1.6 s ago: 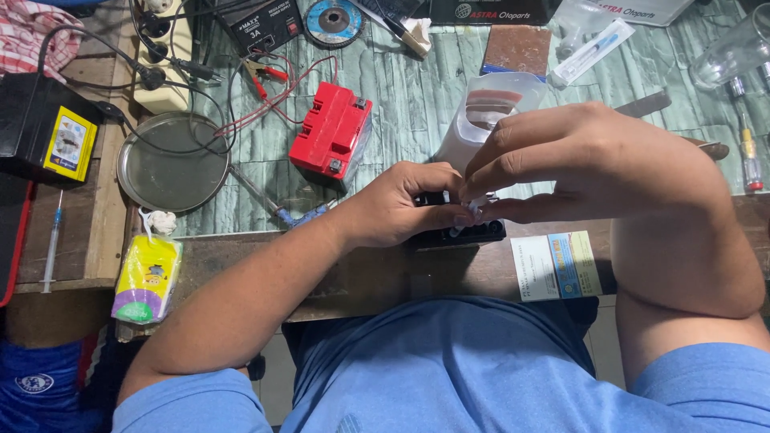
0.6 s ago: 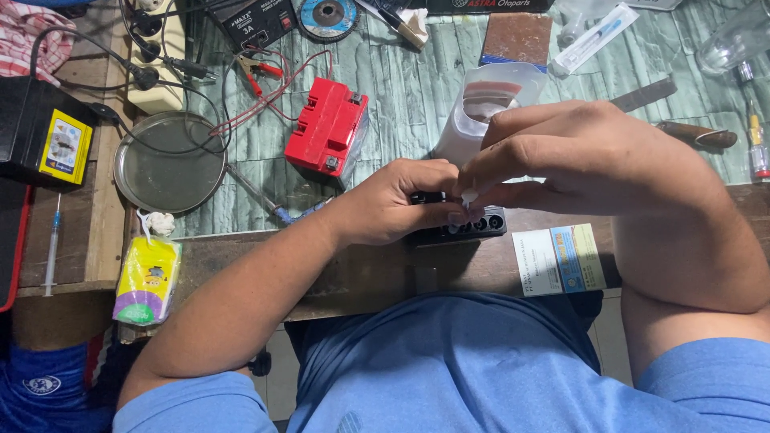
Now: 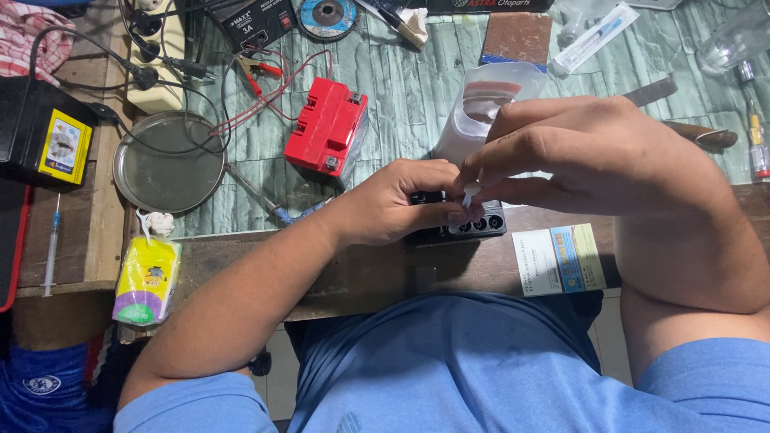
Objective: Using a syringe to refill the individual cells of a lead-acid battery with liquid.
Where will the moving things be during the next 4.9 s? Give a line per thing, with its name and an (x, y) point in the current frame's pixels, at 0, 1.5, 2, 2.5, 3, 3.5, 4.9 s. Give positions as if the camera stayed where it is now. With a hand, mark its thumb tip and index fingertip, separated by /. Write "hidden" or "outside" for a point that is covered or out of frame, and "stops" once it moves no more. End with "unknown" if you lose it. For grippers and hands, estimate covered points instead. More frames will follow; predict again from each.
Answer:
clear syringe with blue needle hub: (466, 202) (471, 197) (466, 212) (476, 207) (620, 24) (551, 43) (606, 41)
left hand: (463, 214)/(477, 214) (463, 213)/(485, 153) (420, 189)/(451, 155) (414, 166)/(446, 158) (414, 163)/(450, 166) (425, 165)/(446, 171) (430, 161)/(450, 171)
right hand: (484, 195)/(476, 173) (496, 202)/(477, 166) (452, 233)/(448, 184) (467, 223)/(473, 181) (620, 13)/outside (546, 24)/outside (638, 8)/outside

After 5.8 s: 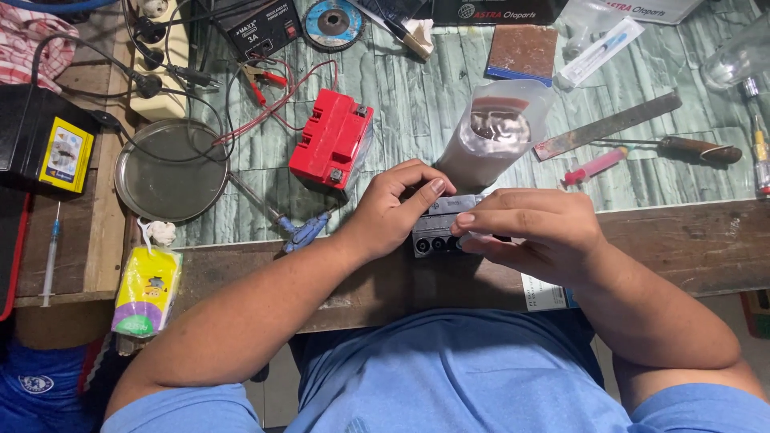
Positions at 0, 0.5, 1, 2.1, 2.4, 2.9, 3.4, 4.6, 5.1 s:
clear syringe with blue needle hub: (462, 239) (459, 237) (465, 237) (468, 235) (471, 236) (472, 235) (474, 234) (553, 133) (579, 33)
left hand: (443, 177)/(455, 187) (443, 180)/(452, 188) (461, 221)/(474, 203) (472, 243)/(481, 223) (473, 244)/(474, 230) (470, 243)/(477, 230) (467, 241)/(472, 225) (425, 185)/(448, 186) (423, 178)/(446, 184)
right hand: (474, 242)/(460, 224) (470, 241)/(453, 226) (485, 239)/(463, 223) (484, 243)/(468, 227) (481, 236)/(487, 223) (487, 235)/(494, 224) (492, 243)/(476, 226) (542, 144)/(541, 100) (572, 10)/outside

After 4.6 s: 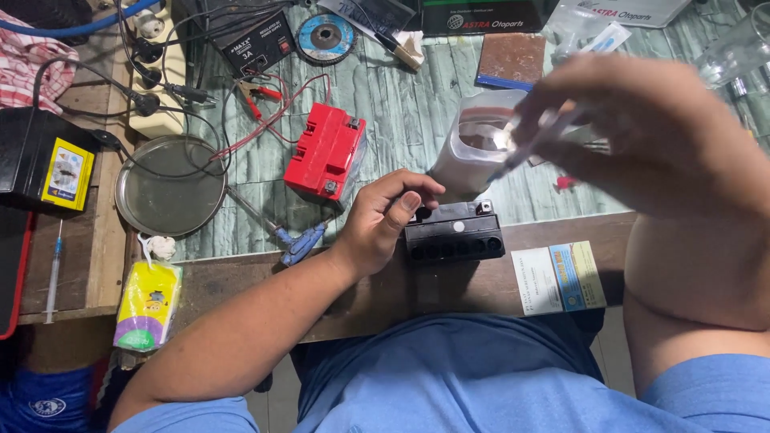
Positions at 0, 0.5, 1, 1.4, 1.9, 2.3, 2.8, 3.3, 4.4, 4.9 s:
clear syringe with blue needle hub: (535, 142) (558, 44) (546, 52) (552, 133) (464, 235) (457, 242) (450, 244) (448, 245) (447, 249) (458, 245)
left hand: (416, 193)/(439, 194) (414, 187)/(438, 192) (412, 185)/(438, 192) (414, 182)/(438, 193) (414, 182)/(437, 193) (414, 183)/(438, 193) (413, 184)/(438, 194) (413, 183)/(438, 195) (415, 184)/(436, 195) (443, 237)/(448, 215)
right hand: (526, 152)/(522, 110) (551, 22)/(559, 12) (546, 14)/(551, 32) (563, 102)/(565, 68) (485, 242)/(465, 227) (472, 255)/(458, 239) (455, 256)/(453, 244) (452, 256)/(458, 245) (457, 265)/(464, 255) (483, 250)/(445, 226)

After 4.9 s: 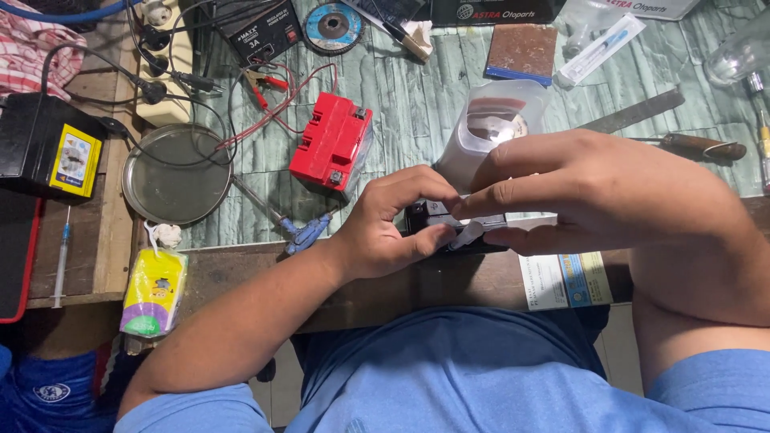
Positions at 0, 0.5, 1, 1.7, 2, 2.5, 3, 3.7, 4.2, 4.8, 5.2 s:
clear syringe with blue needle hub: (466, 236) (469, 233) (470, 237) (469, 236) (470, 234) (472, 231) (475, 228) (473, 232) (469, 236) (529, 195) (653, 47)
left hand: (450, 227)/(456, 205) (464, 244)/(472, 222) (466, 249)/(465, 228) (465, 247)/(471, 227) (466, 248)/(466, 229) (464, 248)/(468, 226) (465, 247)/(467, 224) (461, 249)/(440, 213) (407, 187)/(412, 192) (394, 172)/(407, 183) (399, 171)/(409, 181)
right hand: (491, 241)/(453, 215) (485, 240)/(459, 227) (483, 240)/(458, 223) (494, 241)/(461, 221) (499, 241)/(471, 218) (505, 235)/(471, 213) (512, 231)/(478, 208) (499, 232)/(465, 233) (471, 229)/(432, 249) (581, 163)/(505, 188) outside

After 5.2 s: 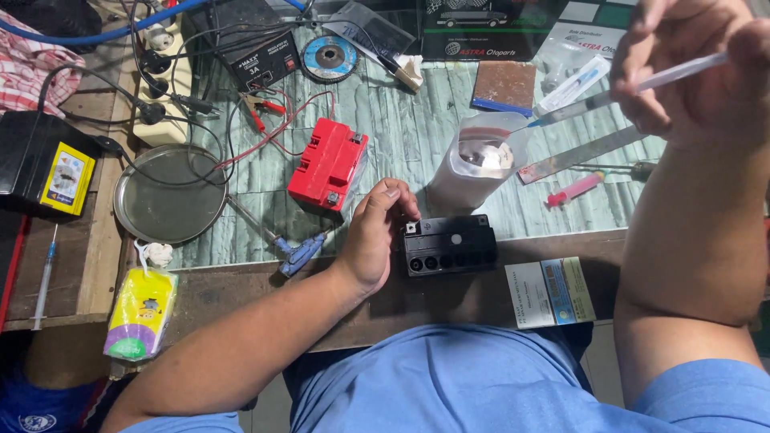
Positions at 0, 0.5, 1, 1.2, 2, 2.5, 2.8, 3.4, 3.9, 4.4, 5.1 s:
clear syringe with blue needle hub: (626, 89) (558, 110) (555, 115) (569, 103) (490, 240) (467, 250) (466, 251) (462, 242) (472, 249) stops
left hand: (395, 193)/(405, 203) (388, 189)/(401, 201) (389, 186)/(398, 206) (392, 186)/(398, 205) (399, 191)/(405, 207) (414, 200)/(417, 213) (449, 246)/(447, 224) (450, 240)/(462, 219) (468, 256)/(472, 253) (465, 258)/(473, 250) (465, 263)/(463, 256)
right hand: (756, 35)/(635, 38) (626, 58)/(585, 51) (607, 77)/(587, 46) (641, 54)/(612, 41) (504, 252)/(488, 247) (474, 257)/(472, 247) (469, 257)/(473, 244) (458, 254)/(462, 239) (490, 257)/(477, 247) (481, 255)/(466, 250) (484, 253)/(495, 243)

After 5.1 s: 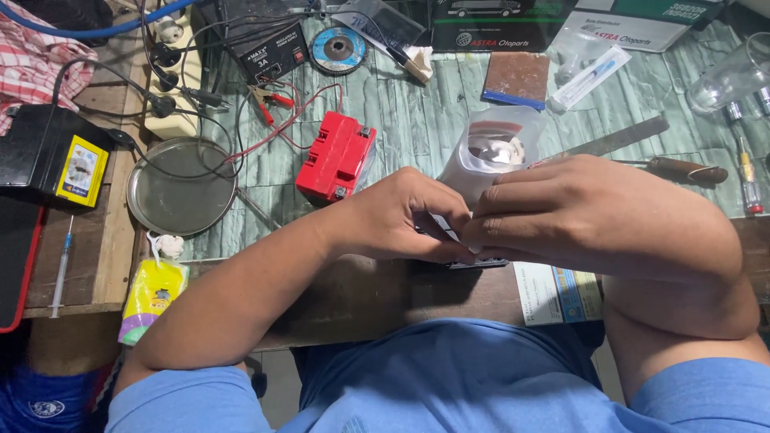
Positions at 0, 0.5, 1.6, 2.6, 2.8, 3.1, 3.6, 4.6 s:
clear syringe with blue needle hub: (470, 249) (475, 249) (469, 246) (584, 93) (575, 92) (576, 93) (527, 220) (477, 236)
left hand: (467, 260)/(465, 253) (469, 263)/(468, 248) (431, 232)/(439, 224) (434, 214)/(417, 206) (434, 215)/(418, 206) (432, 215)/(418, 209) (437, 212)/(429, 210) (430, 225)/(438, 221)
right hand: (485, 251)/(498, 240) (494, 257)/(486, 239) (481, 237)/(451, 235) (654, 37)/(624, 36) (632, 38)/(621, 25) (634, 43)/(618, 35) (552, 235)/(545, 209) (493, 249)/(469, 238)

